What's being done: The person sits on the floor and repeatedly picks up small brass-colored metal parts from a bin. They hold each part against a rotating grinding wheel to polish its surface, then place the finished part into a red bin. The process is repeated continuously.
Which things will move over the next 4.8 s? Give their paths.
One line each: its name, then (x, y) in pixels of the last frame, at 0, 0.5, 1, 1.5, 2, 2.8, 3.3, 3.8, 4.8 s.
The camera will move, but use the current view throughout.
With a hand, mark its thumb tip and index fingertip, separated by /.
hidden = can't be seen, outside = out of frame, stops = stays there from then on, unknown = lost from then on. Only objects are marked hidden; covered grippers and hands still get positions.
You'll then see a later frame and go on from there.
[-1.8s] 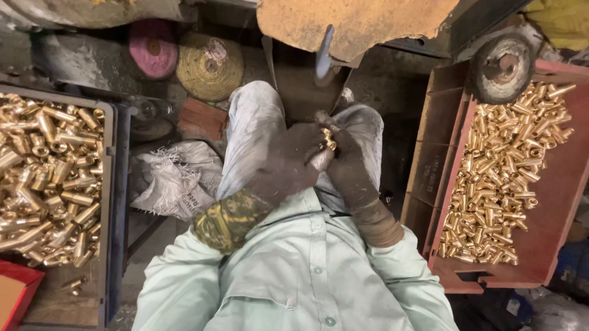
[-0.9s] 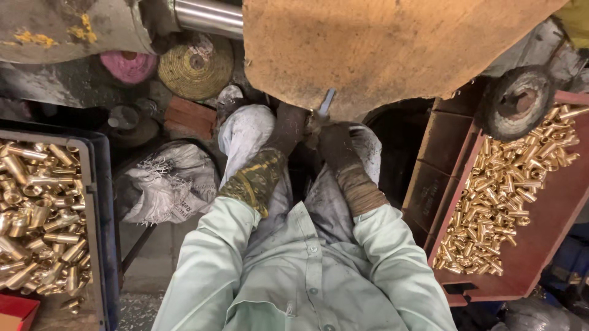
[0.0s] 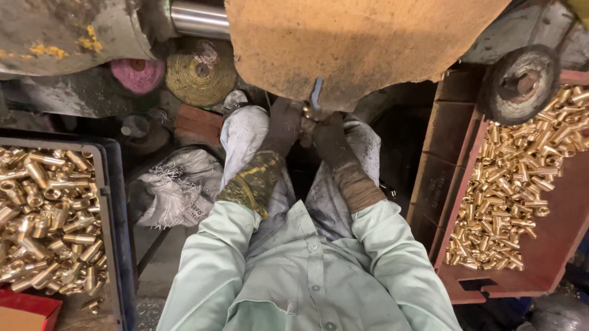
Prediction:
small brass tee fitting: (307, 111) (305, 102) (318, 196) (318, 141) (313, 115) (308, 108) (312, 115) (309, 103) (301, 104)
left hand: (298, 103)/(303, 91) (303, 93)/(306, 93) (290, 177)/(291, 169) (301, 141)/(298, 126) (302, 98)/(302, 96) (301, 97)/(303, 96) (302, 95)/(303, 93) (310, 109)/(303, 92) (297, 112)/(293, 110)
right hand: (305, 120)/(309, 117) (302, 123)/(304, 125) (311, 205)/(309, 186) (314, 145)/(322, 110) (308, 120)/(311, 113) (306, 124)/(309, 119) (306, 122)/(314, 107) (310, 115)/(310, 106) (304, 119)/(303, 124)

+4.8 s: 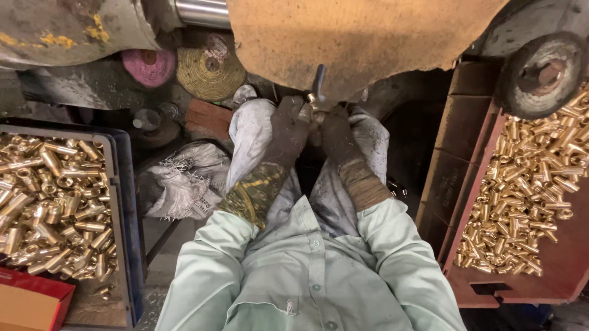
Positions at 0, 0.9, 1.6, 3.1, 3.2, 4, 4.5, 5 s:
small brass tee fitting: (312, 98) (324, 115) (321, 97) hidden hidden hidden hidden hidden
small brown polishing compound block: (549, 74) (549, 74) (549, 74) hidden hidden (380, 162) (325, 115) (341, 111)
left hand: (308, 106)/(304, 105) (310, 114)/(308, 100) (312, 84)/(313, 83) unknown
right hand: (315, 114)/(314, 119) (318, 125)/(336, 88) (316, 102)/(323, 101) (506, 136)/(558, 106) (516, 106)/(588, 71) (368, 175)/(413, 138) (316, 128)/(343, 93) (331, 123)/(353, 101)

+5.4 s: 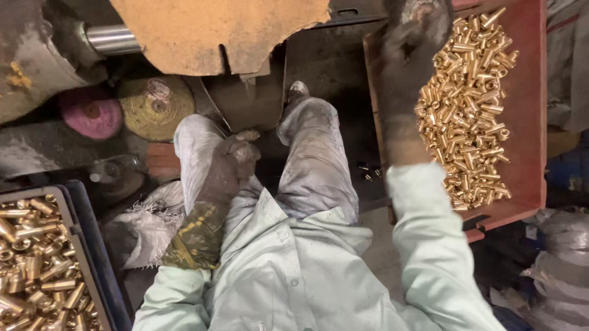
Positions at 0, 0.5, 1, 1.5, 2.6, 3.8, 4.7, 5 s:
small brass tee fitting: hidden hidden hidden hidden (302, 138) (277, 132) (272, 114) (272, 110)
small brown polishing compound block: (339, 71) (443, 23) stops
left hand: (246, 147)/(254, 139) (259, 129)/(265, 110) (173, 140)/(203, 134) (188, 145)/(200, 139) (290, 156)/(286, 141) (261, 124)/(264, 123) (265, 106)/(259, 97) (275, 132)/(255, 100)
right hand: (399, 40)/(436, 17) (336, 98)/(338, 85) (393, 153)/(398, 143) (430, 152)/(461, 145) (319, 154)/(306, 141) (279, 143)/(277, 121) (276, 110)/(279, 111) (279, 118)/(290, 98)

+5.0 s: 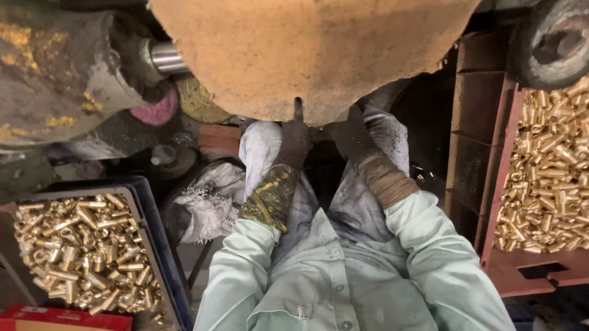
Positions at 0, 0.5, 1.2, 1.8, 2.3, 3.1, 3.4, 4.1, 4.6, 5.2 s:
small brass tee fitting: (312, 119) (315, 115) (318, 128) (322, 120) (316, 118) (311, 118) (308, 119) (314, 118) (326, 123) (318, 183)
small brown polishing compound block: (569, 44) (569, 44) (569, 44) (569, 44) (569, 44) (569, 44) (569, 44) (569, 44) (569, 44) (415, 102)
left hand: (313, 130)/(294, 96) (297, 111)/(301, 110) (302, 118)/(280, 90) (305, 107)/(307, 107) (305, 109)/(308, 109) (311, 115)/(308, 103) (303, 112)/(300, 112) (300, 109)/(306, 113) (320, 121)/(316, 115) (300, 184)/(314, 176)
right hand: (319, 129)/(333, 105) (317, 124)/(315, 115) (327, 119)/(320, 108) (317, 139)/(316, 123) (321, 121)/(314, 114) (333, 134)/(335, 132) (319, 125)/(318, 109) (325, 132)/(333, 128) (342, 112)/(343, 122) (531, 38)/(568, 9)

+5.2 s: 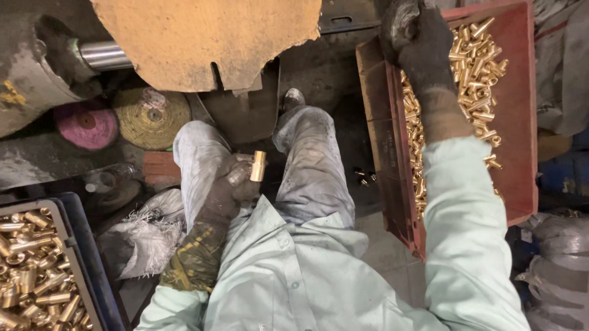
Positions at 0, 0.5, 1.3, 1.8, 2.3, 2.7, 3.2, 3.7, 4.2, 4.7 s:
small brass tee fitting: (259, 166) (249, 138) (252, 152) (268, 156) (247, 116) (259, 115) (253, 113) (251, 119) (245, 112) (256, 135)
small brown polishing compound block: (331, 87) (266, 123) (350, 66) (412, 23) stops
left hand: (241, 167)/(254, 162) (236, 141)/(245, 138) (237, 155)/(242, 148) (257, 155)/(256, 144) (230, 99)/(230, 92) (246, 107)/(247, 100) (248, 109)/(248, 105) (237, 102)/(243, 100) (236, 102)/(241, 102) (236, 114)/(247, 118)
right hand: (399, 33)/(414, 10) (261, 125)/(265, 107) (405, 20)/outside (275, 148)/(263, 140) (256, 119)/(256, 121) (285, 135)/(284, 127) (273, 132)/(276, 127) (271, 133)/(276, 133) (261, 124)/(259, 124) (263, 143)/(259, 117)

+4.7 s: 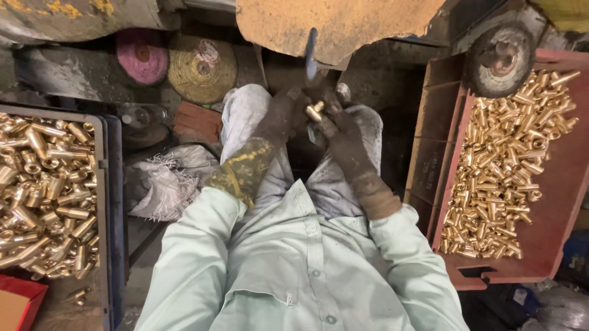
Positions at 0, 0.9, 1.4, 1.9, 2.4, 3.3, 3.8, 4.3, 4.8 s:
small brass tee fitting: (315, 111) (319, 96) (314, 90) (315, 94) (315, 92) (311, 147) (308, 127) (310, 92) (313, 99)
left hand: (300, 86)/(309, 94) (308, 79)/(324, 84) (311, 76)/(316, 77) (316, 89)/(307, 83) (315, 98)/(313, 98) (303, 152)/(299, 143) (299, 112)/(304, 111) (308, 90)/(310, 86) (305, 83)/(307, 86)
right hand: (323, 120)/(326, 95) (327, 95)/(327, 99) (327, 91)/(323, 96) (321, 97)/(325, 82) (334, 111)/(331, 104) (305, 161)/(315, 130) (302, 140)/(302, 119) (309, 107)/(311, 103) (305, 103)/(308, 94)

